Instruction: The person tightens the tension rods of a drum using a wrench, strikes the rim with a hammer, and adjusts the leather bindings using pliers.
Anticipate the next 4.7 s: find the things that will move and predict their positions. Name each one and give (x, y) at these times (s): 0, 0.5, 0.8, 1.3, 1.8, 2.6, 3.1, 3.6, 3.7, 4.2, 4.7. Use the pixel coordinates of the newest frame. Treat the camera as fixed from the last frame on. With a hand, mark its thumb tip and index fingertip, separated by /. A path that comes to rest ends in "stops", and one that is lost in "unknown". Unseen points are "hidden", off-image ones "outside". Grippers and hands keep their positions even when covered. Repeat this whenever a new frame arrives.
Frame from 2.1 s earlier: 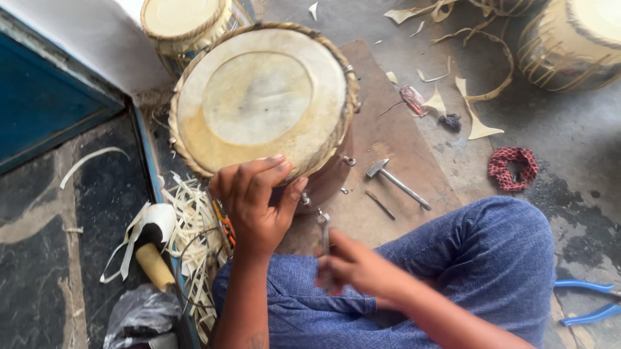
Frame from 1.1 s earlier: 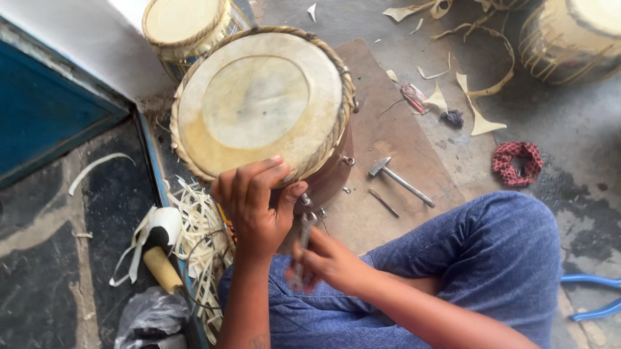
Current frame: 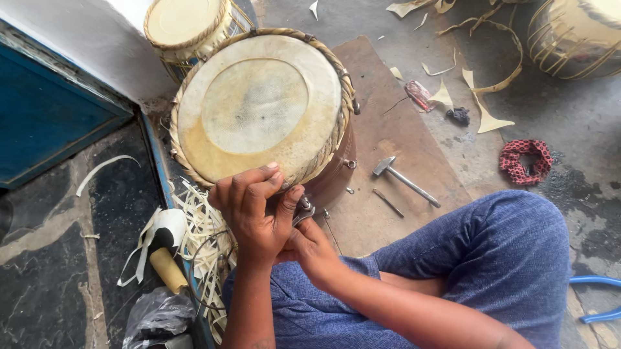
large brown drum with hide head: (264, 119) (269, 116) (264, 120) (273, 122) (263, 120) (265, 123) (276, 113) (268, 120) (270, 124) (278, 133) (320, 179)
small silver wrench: (294, 223) (340, 238) (293, 243) (340, 219) (295, 223) (314, 259) (339, 215) (293, 242) (301, 221) (338, 241) hidden
left hand: (302, 188)/(281, 184) (302, 183)/(281, 182) (301, 188)/(281, 185) (306, 188)/(287, 188) (300, 188)/(281, 184) (299, 187)/(280, 186) (303, 187)/(285, 185) (297, 192)/(278, 189) (301, 193)/(281, 190) (304, 214)/(281, 213) (325, 290)/(296, 297)
right hand: (287, 226)/(276, 222) (338, 238)/(341, 251) (293, 243)/(284, 245) (343, 219)/(349, 238) (288, 226)/(276, 225) (311, 258)/(308, 261) (341, 217)/(345, 231) (291, 240)/(286, 240) (284, 226)/(272, 231) (341, 248)/(349, 262) (379, 290)/(392, 308)

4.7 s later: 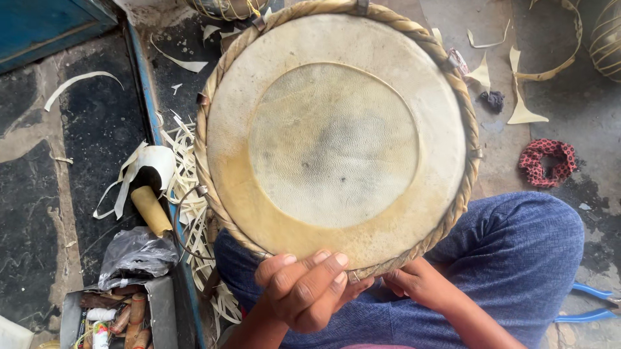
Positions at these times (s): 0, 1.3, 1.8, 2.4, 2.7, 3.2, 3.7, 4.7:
large brown drum with hide head: (338, 143) (324, 147) (352, 99) (352, 59) (300, 125) (435, 132) stops
small silver wrench: hidden hidden (327, 233) (375, 203) (361, 217) (357, 197) (365, 208) (365, 208)
left hand: (367, 278)/(340, 283) (367, 284)/(357, 277) (364, 186)/(345, 176) (358, 180)/(342, 178) (345, 177)/(329, 161) (191, 299)/(184, 316) (262, 294)/(261, 295) (359, 252)/(355, 246)
right hand: (385, 270)/(393, 288) (388, 272)/(381, 278) (322, 234)/(316, 229) (375, 207)/(375, 222) (368, 214)/(368, 217) (364, 196)/(366, 189) (364, 203)/(369, 191) (382, 252)/(374, 234)

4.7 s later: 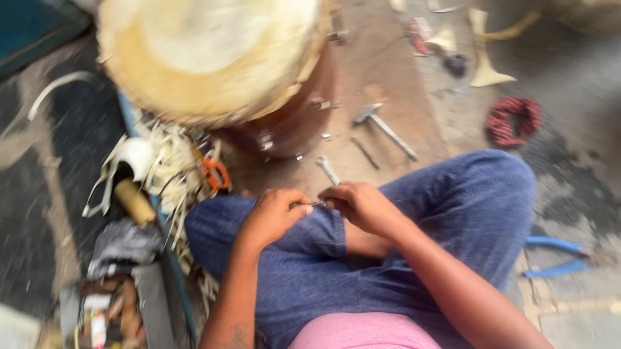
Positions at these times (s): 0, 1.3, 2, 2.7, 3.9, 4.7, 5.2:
steel hammer: (386, 130) (386, 130) (386, 130) (386, 130) (386, 130) (393, 102) outside
hooked metal tension rod: (313, 203) (323, 189) (325, 190) (328, 195) (328, 188) (361, 164) outside
small dark metal nut: hidden hidden (344, 193) (343, 203) hidden (367, 149) (367, 149)
left hand: (309, 208)/(307, 204) (325, 185)/(327, 186) (325, 183)/(326, 184) (336, 190)/(334, 193) (333, 180)/(330, 183) (355, 186)/(360, 174) (606, 255)/(608, 255)
right hand: (329, 206)/(322, 191) (357, 203)/(344, 184) (357, 199)/(343, 188) (340, 214)/(347, 200) (355, 186)/(353, 182) (398, 115)/(400, 111) outside

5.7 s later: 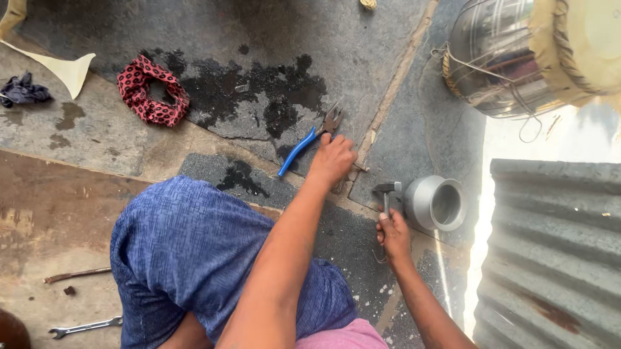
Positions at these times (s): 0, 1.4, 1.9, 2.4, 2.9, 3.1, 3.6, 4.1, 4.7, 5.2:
large brown drum with hide head: (10, 332) (10, 332) (10, 332) (10, 332) (10, 332) (10, 332) outside outside outside outside
steel hammer: (387, 207) (437, 202) (406, 178) (358, 222) outside hidden hidden hidden hidden hidden
hooked metal tension rod: (356, 167) (353, 161) (349, 156) (354, 155) (217, 251) outside outside outside outside hidden
left hand: (347, 158)/(349, 160) (342, 156)/(344, 158) (340, 151)/(342, 153) (346, 151)/(350, 149) (202, 270)/(196, 263) outside unknown
right hand: (382, 216)/(379, 209) (421, 213)/(414, 203) (395, 189)/(389, 190) (357, 230)/(365, 227) (236, 256)/(228, 229) outside outside unknown

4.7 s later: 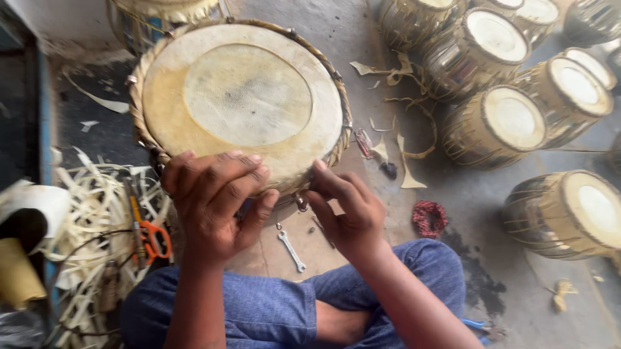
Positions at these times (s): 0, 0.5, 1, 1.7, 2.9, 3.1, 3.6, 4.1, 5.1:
large brown drum with hide head: (241, 114) (229, 125) (250, 183) (268, 108) (280, 113) (282, 112) (282, 115) (281, 113) (207, 111)
steel hammer: hidden hidden outside (479, 204) (514, 96) (460, 124) (371, 171) (417, 142) (370, 195)
hooked metal tension rod: (309, 189) hidden hidden (329, 179) (335, 183) (336, 179) (334, 185) (333, 180) (282, 184)
left hand: (273, 192)/(261, 178) (289, 203)/(273, 207) (312, 238)/(296, 240) (331, 189)/(319, 191) (334, 192)/(322, 183) (334, 190)/(322, 182) (335, 192)/(322, 194) (331, 191)/(319, 194) (293, 190)/(281, 195)
right hand: (309, 195)/(320, 164) (302, 230)/(303, 191) outside (491, 225)/(471, 195) (467, 199)/(452, 154) (451, 207)/(426, 166) (463, 205)/(432, 170) (412, 206)/(407, 185) (349, 203)/(353, 208)

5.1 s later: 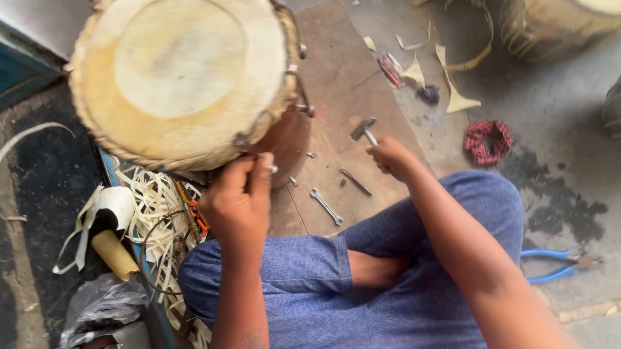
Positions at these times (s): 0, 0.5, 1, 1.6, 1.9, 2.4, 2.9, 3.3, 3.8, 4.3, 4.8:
large brown drum with hide head: (192, 87) (214, 78) (220, 77) (222, 71) (222, 69) (227, 71) (224, 69) (225, 75) (211, 80) (236, 70) (214, 65)
small silver wrench: (326, 207) (326, 207) (326, 207) (326, 207) (326, 207) (326, 207) (326, 207) (326, 207) (326, 207) (305, 212) (308, 225)
steel hammer: (374, 142) (377, 160) stops
hooked metal tension rod: (254, 152) (246, 146) (252, 146) (249, 148) (250, 146) (255, 148) (263, 145) (262, 144) (255, 145) (296, 154) (296, 154)
small dark metal nut: (343, 182) (342, 174) (325, 172) (293, 168) (295, 169) (302, 167) (305, 166) (307, 167) hidden hidden hidden
left hand: (265, 157)/(257, 164) (264, 149)/(251, 161) (269, 150)/(257, 162) (266, 151)/(252, 162) (268, 151)/(254, 162) (271, 149)/(259, 163) (278, 147)/(265, 159) (277, 146)/(264, 161) (271, 156)/(261, 166) (277, 157)/(257, 146) (292, 136)/(278, 115)
right hand: (369, 151)/(374, 155) (323, 184)/(318, 184) (283, 188)/(288, 176) (268, 178)/(282, 145) (267, 181)/(284, 141) (270, 177)/(289, 136) (273, 180)/(291, 165) (279, 177)/(292, 163) (290, 195)/(299, 187) (306, 215)/(308, 211) (301, 242)/(301, 226)

